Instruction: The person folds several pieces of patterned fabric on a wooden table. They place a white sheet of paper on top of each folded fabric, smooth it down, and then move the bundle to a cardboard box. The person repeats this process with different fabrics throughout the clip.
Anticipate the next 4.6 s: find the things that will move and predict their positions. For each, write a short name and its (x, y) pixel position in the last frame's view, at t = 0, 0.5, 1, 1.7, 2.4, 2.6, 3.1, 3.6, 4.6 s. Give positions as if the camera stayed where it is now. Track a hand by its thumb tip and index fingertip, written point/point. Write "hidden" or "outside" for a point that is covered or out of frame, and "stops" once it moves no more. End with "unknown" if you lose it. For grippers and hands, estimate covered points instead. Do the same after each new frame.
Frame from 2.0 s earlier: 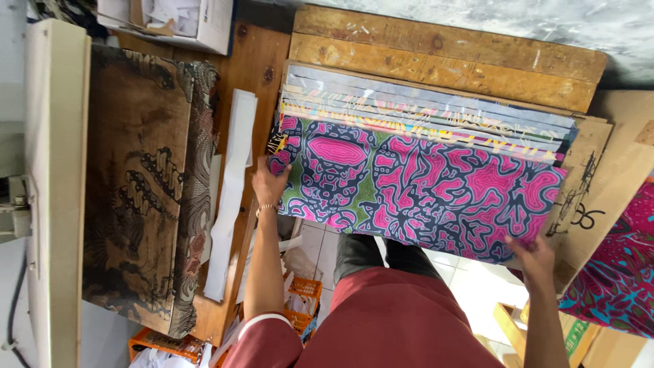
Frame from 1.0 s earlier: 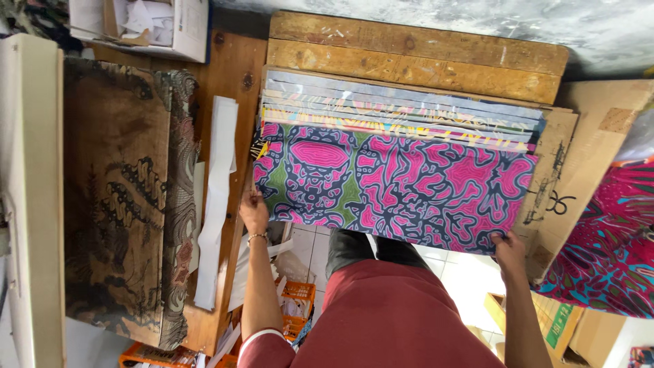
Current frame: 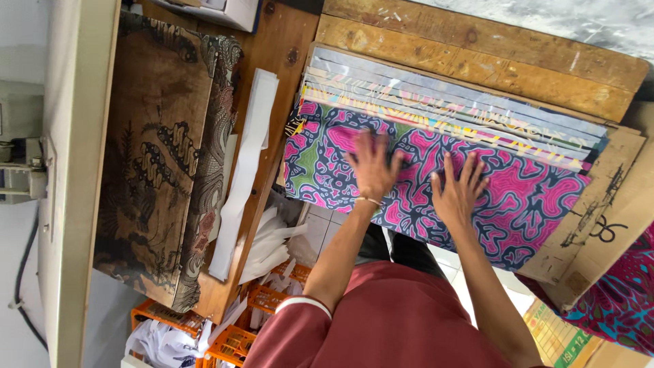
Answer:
long white paper strip: (244, 174) (244, 174) (244, 174) (244, 174) (244, 174) (244, 174) (244, 174) (244, 174) (227, 197)
left hand: (395, 155)/(375, 133) (361, 164)/(342, 144) (386, 152)/(375, 126) (341, 128)/(321, 106) (318, 146)/(293, 131) (341, 184)/(326, 163) (231, 267)/(228, 278) (234, 264)/(236, 266) (220, 276)/(220, 279)
right hand: (434, 177)/(451, 156) (394, 179)/(404, 155) (365, 209)/(365, 187) (535, 188)/(563, 175) (484, 195)/(510, 178) (466, 188)/(495, 170) (293, 195)/(283, 173) (258, 229)/(245, 215) (221, 267)/(233, 260)

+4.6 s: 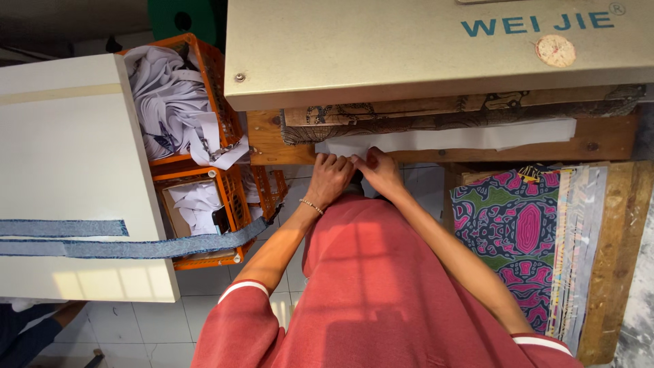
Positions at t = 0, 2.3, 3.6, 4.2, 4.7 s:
long white paper strip: (448, 138) outside (519, 282) (525, 282) (522, 278)
left hand: (354, 167)/(348, 166) (486, 223)/(486, 222) (516, 177)/(513, 171) (520, 162)/(522, 154) (517, 159)/(522, 150)
right hand: (358, 159)/(367, 165) outside (527, 360)/(529, 360) (521, 356)/(529, 359) (517, 355)/(526, 361)

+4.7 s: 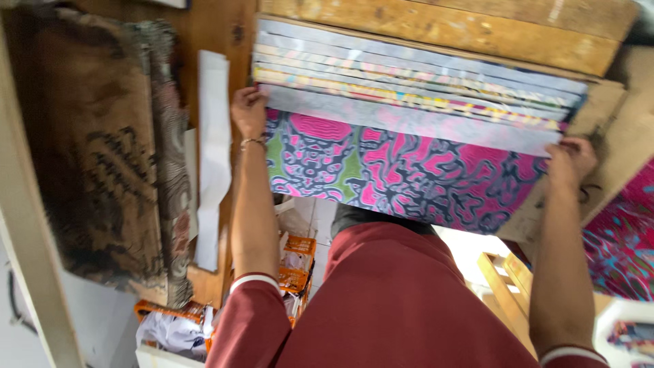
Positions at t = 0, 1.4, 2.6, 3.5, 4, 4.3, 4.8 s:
long white paper strip: (409, 121) (393, 119) (404, 118) stops
left hand: (266, 92)/(255, 87) (259, 88)/(248, 86) (356, 151)/(349, 125) (378, 169)/(374, 133) (381, 174)/(373, 131) (385, 173)/(374, 130) (462, 182)/(458, 153)
right hand: (547, 142)/(562, 135) (538, 144)/(555, 140) (452, 167)/(477, 149) (401, 147)/(414, 127) (422, 152)/(444, 129) (459, 149)/(492, 130) (553, 207)/(582, 196)

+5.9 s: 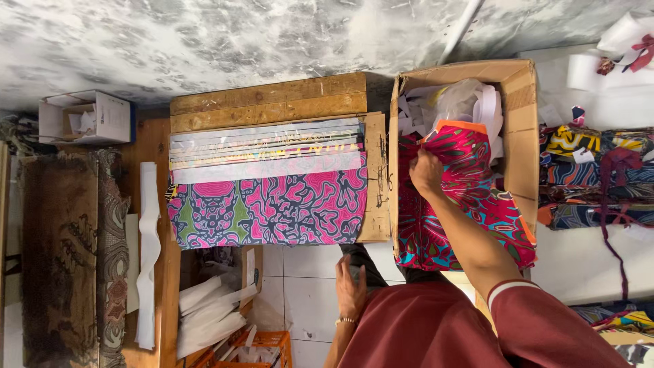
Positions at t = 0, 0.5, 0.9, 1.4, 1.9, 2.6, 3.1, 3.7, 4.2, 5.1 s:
magenta and turquoise floral fabric: (462, 194) (462, 200) (466, 204) (473, 223) (498, 235) outside outside outside (370, 327) (316, 310)
left hand: (362, 267)/(348, 254) (366, 244)/(354, 231) (388, 221)/(380, 211) (443, 177)/(438, 175) (409, 151)/(408, 155) (617, 318)/(642, 257) outside outside (289, 265)/(306, 246) (113, 354)/(129, 350)
right hand: (415, 160)/(419, 158) (412, 163)/(413, 162) (423, 167)/(428, 168) (452, 185)/(455, 180) (573, 233)/(572, 226) outside outside outside outside (465, 303)/(473, 304)

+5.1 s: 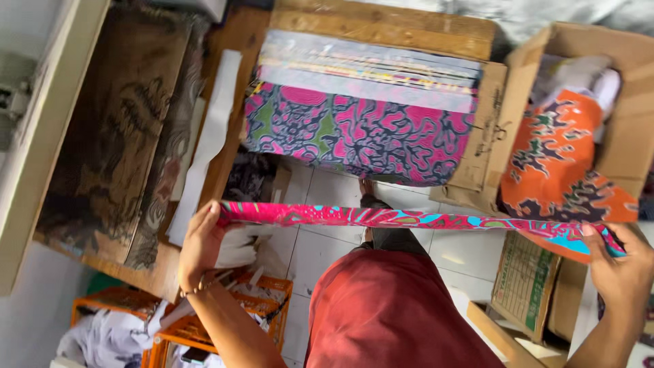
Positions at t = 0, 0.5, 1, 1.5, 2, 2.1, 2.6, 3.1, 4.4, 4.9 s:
magenta and turquoise floral fabric: (419, 220) (395, 148) (382, 148) (372, 130) (370, 127) (369, 126) (363, 134) (360, 139) (372, 137) (373, 136)
left hand: (213, 203)/(229, 206) (239, 91)/(244, 101) (233, 118)/(242, 123) (259, 81)/(260, 89) (266, 74)/(264, 81) (266, 74)/(263, 79) (270, 114)/(254, 112) (255, 130)/(251, 130) (273, 85)/(266, 87) (265, 123)/(257, 127)
right hand: (588, 234)/(596, 236) (526, 151)/(528, 152) (491, 149)/(492, 152) (477, 119)/(486, 125) (470, 115)/(474, 119) (469, 115)/(472, 118) (452, 158)/(457, 157) (455, 169)/(457, 167) (435, 180)/(438, 180) (424, 185)/(426, 187)

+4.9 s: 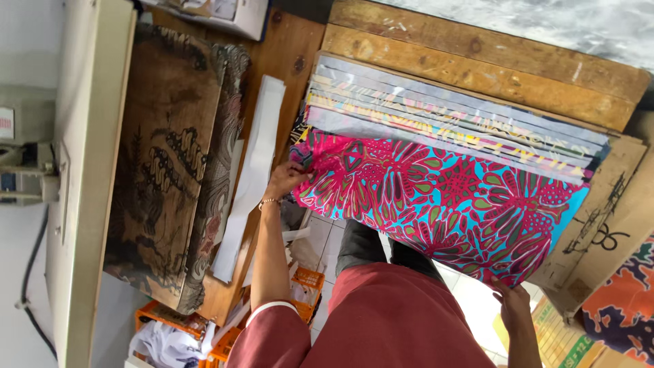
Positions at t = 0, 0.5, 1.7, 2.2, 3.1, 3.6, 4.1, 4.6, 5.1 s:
magenta and turquoise floral fabric: (439, 204) (440, 193) (420, 182) (430, 190) (416, 182) stops
left hand: (312, 174)/(302, 171) (312, 163)/(308, 164) (309, 191)/(302, 183) (302, 196)/(298, 194) (358, 160)/(352, 129) (343, 218)/(323, 205) (257, 253)/(261, 257) (243, 259)/(240, 272) (237, 266)/(239, 268)
right hand: (491, 273)/(493, 269) (500, 256)/(527, 250) (328, 127)/(325, 112) (323, 124)/(319, 104) (540, 232)/(572, 236) (494, 239)/(520, 227) (482, 218)/(517, 200) (300, 182)/(291, 162) (283, 174)/(274, 156)

